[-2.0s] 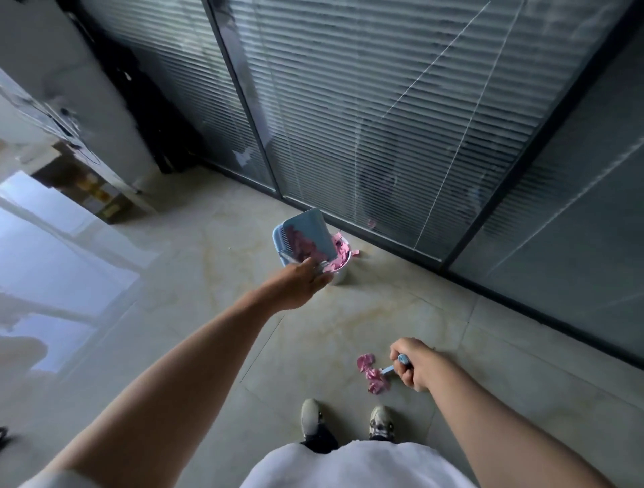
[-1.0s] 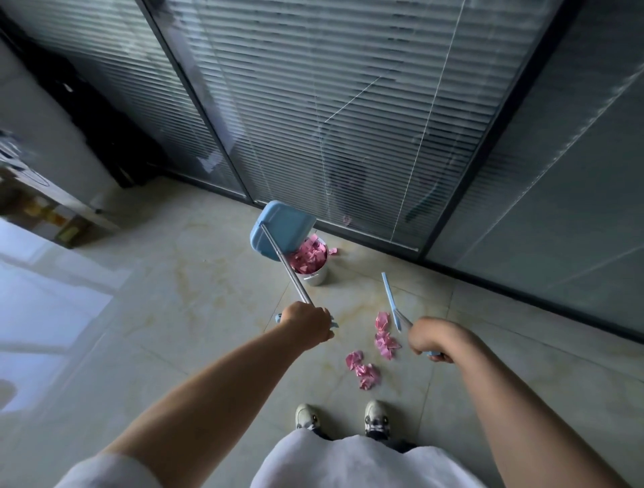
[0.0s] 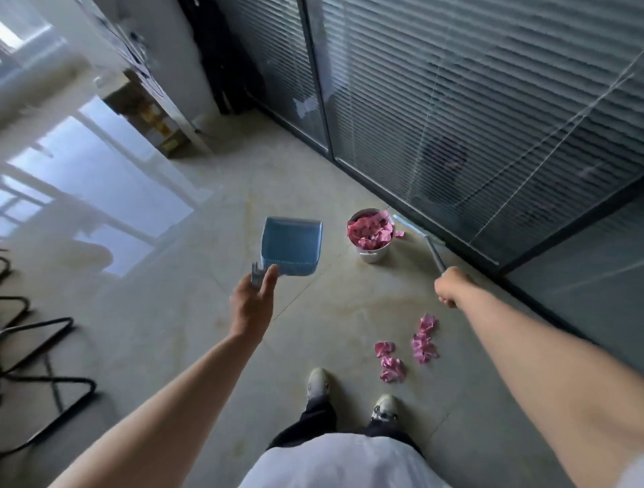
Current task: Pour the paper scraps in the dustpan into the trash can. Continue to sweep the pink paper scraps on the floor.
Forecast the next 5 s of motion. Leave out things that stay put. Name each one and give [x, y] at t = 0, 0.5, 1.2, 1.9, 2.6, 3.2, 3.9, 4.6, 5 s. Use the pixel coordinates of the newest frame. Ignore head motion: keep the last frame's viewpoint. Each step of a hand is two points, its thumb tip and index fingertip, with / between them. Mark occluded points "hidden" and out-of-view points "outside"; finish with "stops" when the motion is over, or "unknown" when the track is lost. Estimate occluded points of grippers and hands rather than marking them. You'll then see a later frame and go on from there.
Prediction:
blue long-handled dustpan: [291, 247] [290, 318] [293, 339] [330, 348] [330, 346] [307, 342] [300, 356] [242, 319] [231, 231]
blue broom with metal handle: [429, 241] [434, 278] [409, 366] [394, 402] [401, 425] [353, 426] [310, 396] [350, 365] [339, 361]
pile of crumpled pink paper scraps: [406, 351] [406, 351] [406, 351] [393, 351] [368, 356] [343, 351] [328, 350] [294, 310] [279, 221]
left hand: [273, 266]/[277, 283] [248, 337]/[251, 343] [264, 330]/[262, 333] [307, 346]/[302, 350] [303, 337]/[298, 341] [282, 325]/[284, 322] [271, 347]/[276, 343] [213, 281]/[208, 301] [241, 284]/[244, 285]
right hand: [447, 289]/[444, 290] [487, 339]/[483, 333] outside/[470, 471] outside outside outside outside [349, 428]/[338, 439] [338, 424]/[330, 434]

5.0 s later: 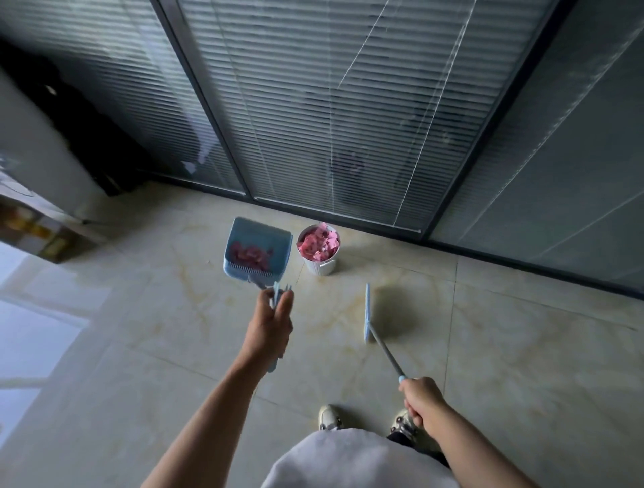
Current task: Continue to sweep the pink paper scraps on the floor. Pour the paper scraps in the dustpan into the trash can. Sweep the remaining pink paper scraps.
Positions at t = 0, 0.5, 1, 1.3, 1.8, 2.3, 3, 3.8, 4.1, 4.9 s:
blue long-handled dustpan: [258, 252] [286, 225] [292, 217] [305, 203] [304, 186] [253, 281] [305, 335] [277, 301] [261, 257] [299, 210]
blue broom with metal handle: [376, 335] [381, 330] [386, 334] [384, 333] [385, 325] [364, 295] [340, 324] [375, 306] [378, 325] [389, 329]
pile of crumpled pink paper scraps: [251, 257] [291, 232] [303, 240] [319, 243] stops
small pink paper scrap: hidden hidden hidden [334, 285] [334, 285] [334, 285] hidden hidden [242, 265] hidden
left hand: [288, 292]/[286, 296] [346, 319]/[329, 308] [345, 333]/[333, 314] [334, 340]/[332, 328] [329, 343]/[329, 321] [266, 326]/[264, 314] [295, 342]/[293, 345] [253, 274]/[266, 290] [310, 280]/[304, 285] [347, 318]/[333, 302]
right hand: [404, 384]/[402, 396] [407, 384]/[404, 394] [412, 387]/[408, 396] [409, 387]/[407, 396] [409, 375]/[408, 381] [391, 338]/[390, 339] [405, 330]/[410, 331] [417, 355]/[425, 357] [421, 369]/[429, 372] [434, 382]/[438, 384]

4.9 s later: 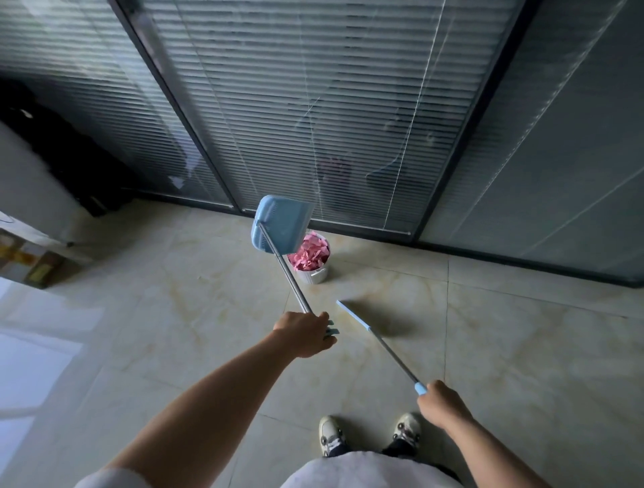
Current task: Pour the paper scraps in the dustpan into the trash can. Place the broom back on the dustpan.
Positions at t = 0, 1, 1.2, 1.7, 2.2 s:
blue long-handled dustpan: [280, 226] [307, 335] [347, 348] [438, 346] [478, 331]
blue broom with metal handle: [379, 340] [398, 313] [412, 292] [504, 293] [593, 242]
left hand: [334, 334]/[321, 318] [322, 339]/[318, 336] [357, 346]/[350, 339] [434, 329]/[414, 296] [475, 306]/[468, 315]
right hand: [427, 393]/[432, 394] [421, 274]/[420, 280] [438, 250]/[442, 258] [503, 240]/[499, 249] [584, 204]/[583, 218]

